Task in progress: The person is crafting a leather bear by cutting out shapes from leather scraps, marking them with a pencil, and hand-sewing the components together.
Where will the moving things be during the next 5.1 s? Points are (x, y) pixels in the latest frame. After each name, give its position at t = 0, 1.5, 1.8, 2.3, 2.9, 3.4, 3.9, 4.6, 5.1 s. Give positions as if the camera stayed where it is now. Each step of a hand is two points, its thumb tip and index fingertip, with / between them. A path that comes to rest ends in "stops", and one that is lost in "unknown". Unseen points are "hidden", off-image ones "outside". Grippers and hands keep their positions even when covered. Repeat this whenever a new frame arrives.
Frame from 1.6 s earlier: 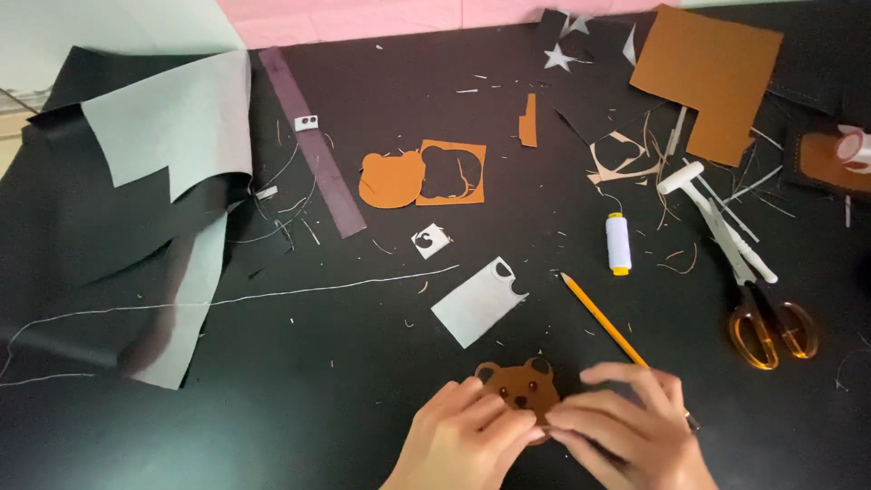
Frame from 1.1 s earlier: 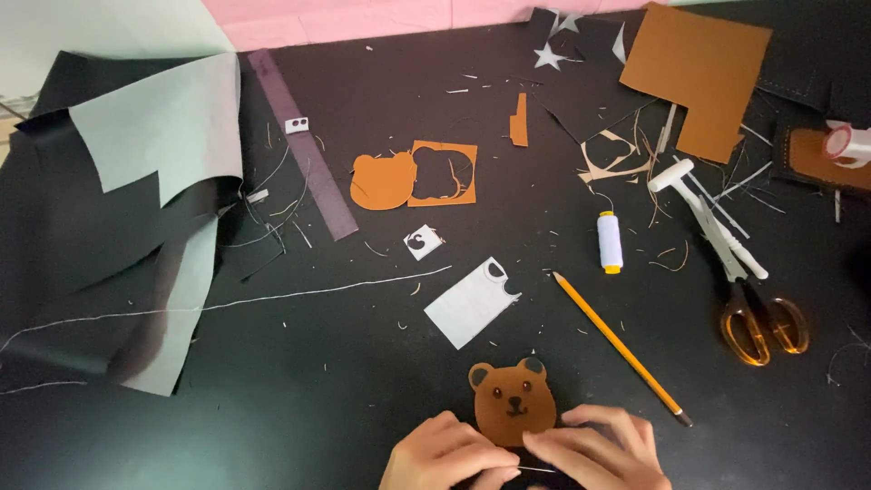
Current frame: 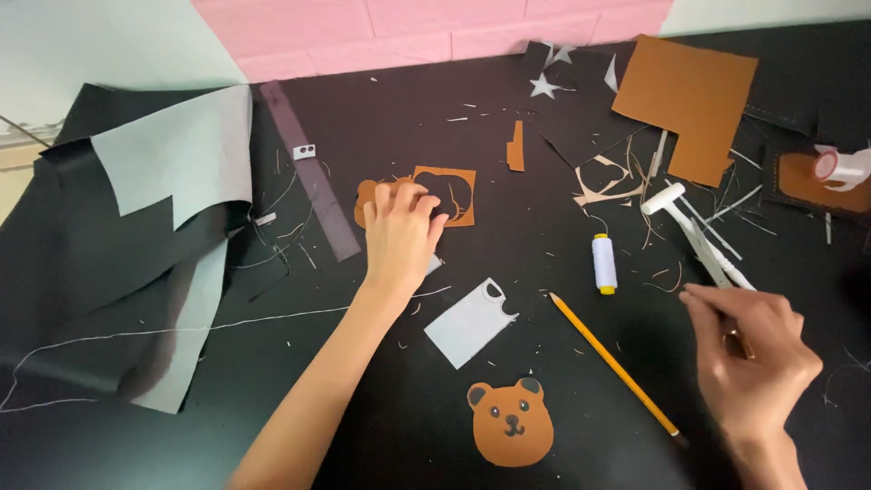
silver sewing needle: (679, 287) (666, 301) (640, 325) (598, 343) (529, 374) (508, 360) (520, 378) (523, 368) (539, 357)
thin black thread: hidden (434, 215) (398, 260) (526, 354) (530, 361) (510, 352) (520, 366) (523, 363) (536, 359)
left hand: (440, 215)/(432, 205) (424, 225)/(425, 213) (387, 271)/(386, 249) (517, 361)/(521, 346) (524, 369)/(529, 347) (489, 347)/(501, 342) (514, 371)/(522, 360) (502, 367)/(517, 355) (514, 388)/(513, 335)
right hand: (693, 295)/(688, 294) (669, 322)/(671, 319) (639, 337)/(650, 324) (605, 349)/(599, 344) (539, 375)/(537, 395) (544, 369)/(530, 382) (529, 373)/(517, 371) (544, 359)/(528, 365) (558, 362)/(542, 361)

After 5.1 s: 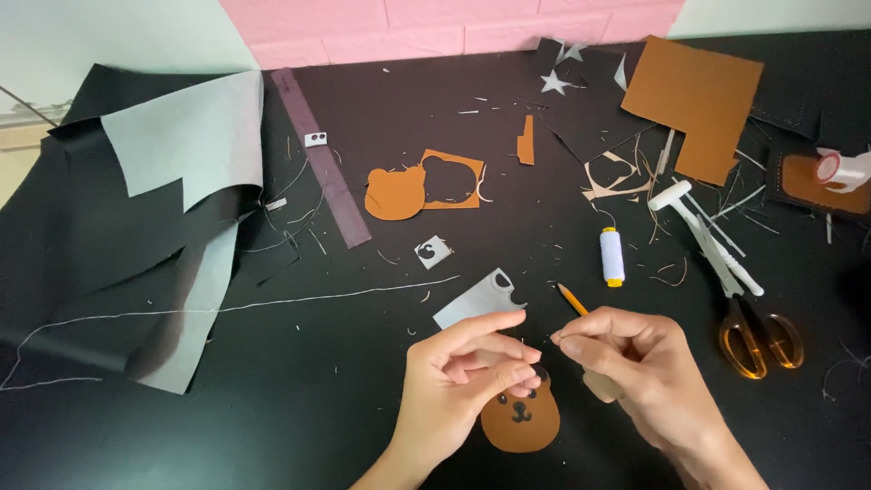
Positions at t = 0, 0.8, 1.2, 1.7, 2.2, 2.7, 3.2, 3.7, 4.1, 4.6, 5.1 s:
silver sewing needle: (550, 340) (528, 359) (529, 357) (531, 358) (543, 368) (547, 394) (556, 410) (557, 416) (560, 419) (562, 426) (563, 428)
thin black thread: (547, 343) (531, 356) (533, 357) (533, 358) (544, 362) (549, 390) (556, 406) (557, 412) (560, 416) (563, 424) (563, 425)
left hand: (528, 366)/(527, 315) (529, 358)/(510, 315) (526, 358)/(515, 319) (529, 361)/(518, 331) (535, 371)/(518, 333) (550, 395)/(518, 344) (559, 409)/(521, 358) (561, 411)/(525, 369) (567, 414)/(530, 381) (569, 422)/(528, 381) (571, 422)/(528, 377)
right hand: (568, 345)/(552, 344) (531, 366)/(519, 342) (537, 368)/(523, 364) (534, 368)/(522, 372) (555, 369)/(542, 362) (555, 394)/(549, 382) (556, 408)/(551, 398) (558, 408)/(550, 409) (561, 413)/(551, 407) (562, 422)/(557, 417) (571, 426)/(557, 413)

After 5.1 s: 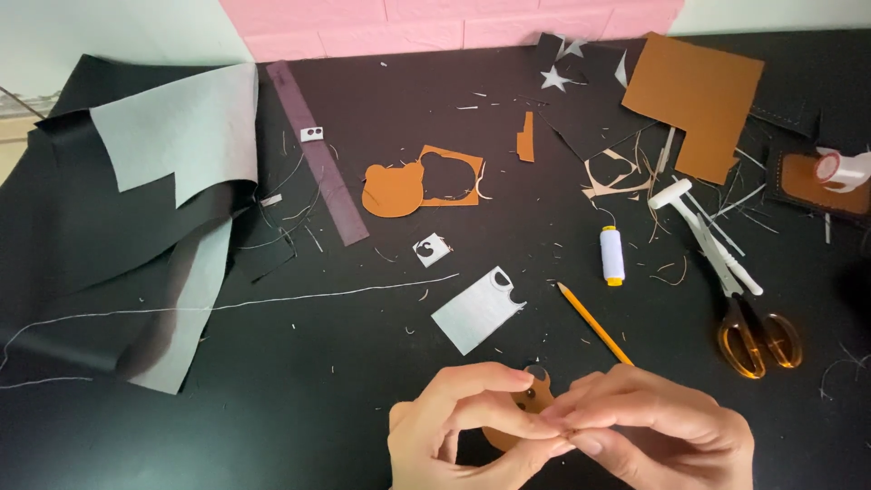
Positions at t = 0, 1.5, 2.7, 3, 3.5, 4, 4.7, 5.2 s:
silver sewing needle: (568, 434) (568, 424) (551, 399) (548, 401) (547, 393) stops
thin black thread: (568, 431) (570, 420) (557, 393) (551, 395) (554, 386) (547, 388) (555, 385) (545, 390)
left hand: (576, 429)/(532, 383) (570, 420)/(547, 386) (544, 408)/(523, 352) (540, 410)/(526, 344) (541, 399)/(523, 344) (535, 400)/(522, 341) (545, 399)/(523, 338) (546, 398)/(527, 340)
right hand: (576, 432)/(561, 419) (573, 403)/(573, 425) (576, 375)/(572, 363) (566, 398)/(558, 387) (573, 376)/(566, 377) (579, 408)/(569, 391) (575, 395)/(557, 351) (550, 395)/(537, 387)

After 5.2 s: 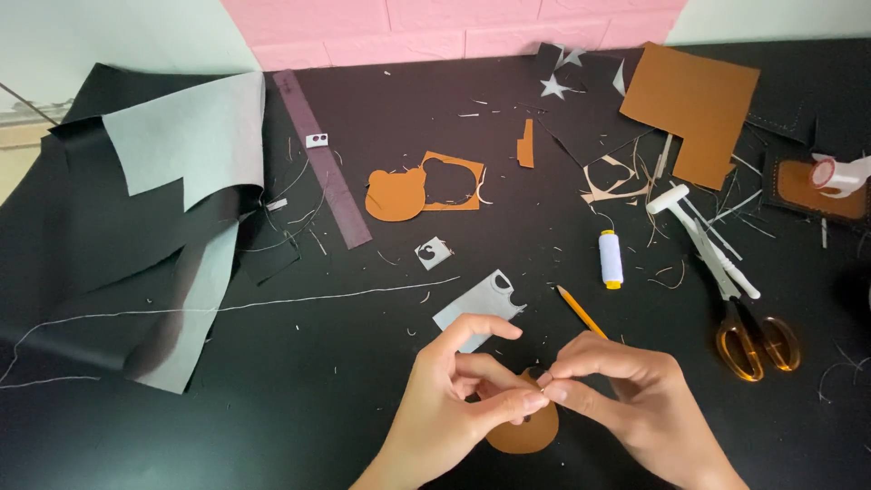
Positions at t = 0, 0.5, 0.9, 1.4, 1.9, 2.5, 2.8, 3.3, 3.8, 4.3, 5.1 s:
silver sewing needle: (543, 389) (536, 371) (534, 367) (537, 366) (534, 369) (543, 377) (547, 376) (546, 380) (544, 382) hidden hidden
thin black thread: (544, 387) (544, 362) (536, 363) (548, 361) (537, 368) (548, 372) (551, 367) (548, 373) (543, 374) (533, 379) (542, 378)
left hand: (545, 395)/(527, 339) (533, 385)/(527, 353) (530, 375)/(535, 369) (523, 368)/(529, 381) (525, 371)/(532, 373) (537, 379)/(544, 380) (541, 387)/(552, 389) (543, 389)/(553, 393) (546, 380)/(556, 385) (499, 348)/(523, 353) (542, 374)/(549, 365)
right hand: (550, 392)/(537, 385) (564, 343)/(537, 348) (545, 357)/(535, 372) (568, 341)/(547, 310) (543, 382)/(532, 362) (558, 359)/(537, 364) (558, 353)/(541, 361) (551, 364)/(534, 356) (550, 368)/(536, 357) (541, 389)/(532, 397) (540, 395)/(526, 377)

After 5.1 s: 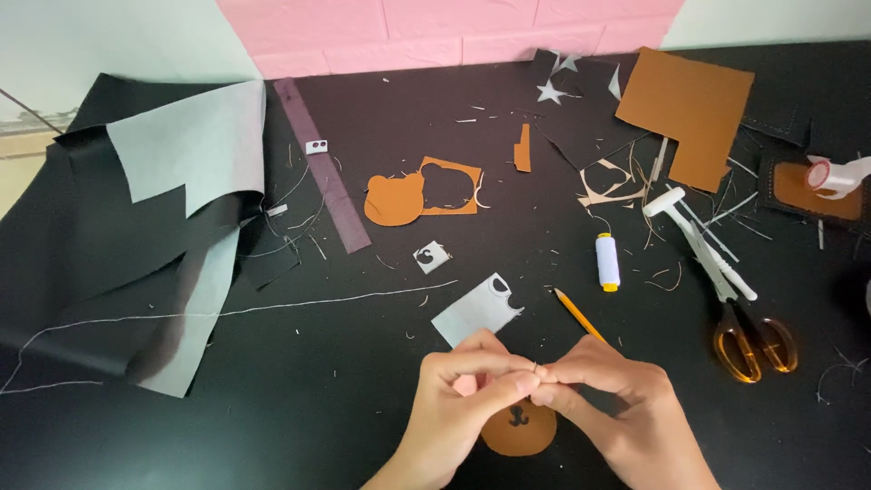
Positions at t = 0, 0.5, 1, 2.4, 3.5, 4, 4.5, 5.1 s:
thin black thread: (536, 380) (535, 383) (540, 387) (533, 385) (528, 381) (533, 374) (525, 371) (516, 378)
left hand: (536, 376)/(543, 367) (504, 358)/(522, 373) (525, 391)/(526, 386) (524, 377)/(537, 357) (522, 392)/(525, 395) (526, 365)/(532, 356) (493, 355)/(504, 366) (493, 353)/(486, 384)
right hand: (535, 397)/(521, 379) (544, 396)/(532, 392) (555, 393)/(538, 386) (541, 399)/(529, 397) (537, 375)/(527, 383) (529, 383)/(516, 389) (532, 378)/(524, 383) (528, 384)/(517, 380)

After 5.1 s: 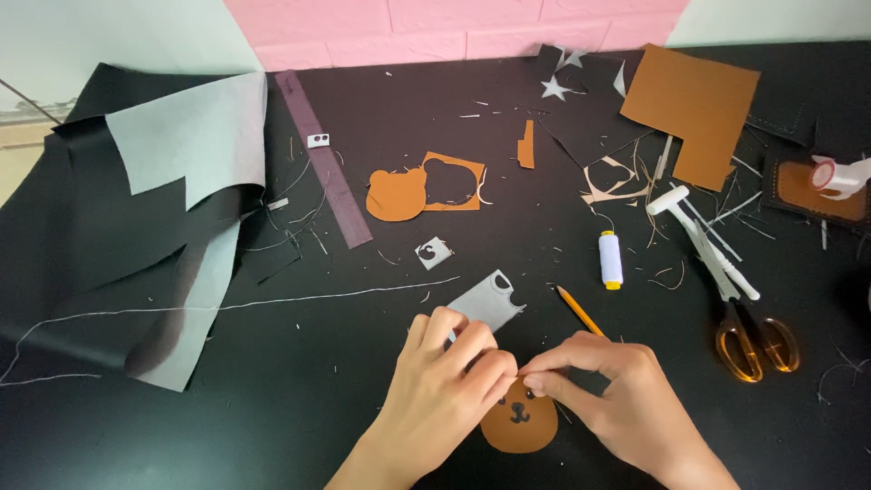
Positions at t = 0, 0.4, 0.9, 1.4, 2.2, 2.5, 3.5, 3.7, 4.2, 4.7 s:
silver sewing needle: (565, 412) (560, 419) (567, 410) (584, 397) (568, 404) (572, 389) (571, 401) (549, 402) (542, 394) (552, 376)
thin black thread: (520, 376) (517, 383) (524, 372) (546, 362) (520, 363) (545, 346) (550, 372) (543, 369) stops
left hand: (497, 350)/(490, 382) (493, 364)/(493, 387) (485, 378)/(482, 391) (531, 406)/(521, 356) (484, 347)/(483, 353) (481, 360)/(499, 351) (541, 376)/(540, 375) (529, 367)/(524, 379) (536, 362)/(531, 364) (530, 364)/(530, 369)
right hand: (531, 382)/(520, 378) (523, 383)/(516, 386) (539, 371)/(529, 376) (568, 360)/(554, 361) (546, 367)/(538, 374) (563, 350)/(551, 345) (550, 351)/(535, 357) (560, 352)/(535, 349) (549, 354)/(525, 364) (547, 373)/(531, 351)

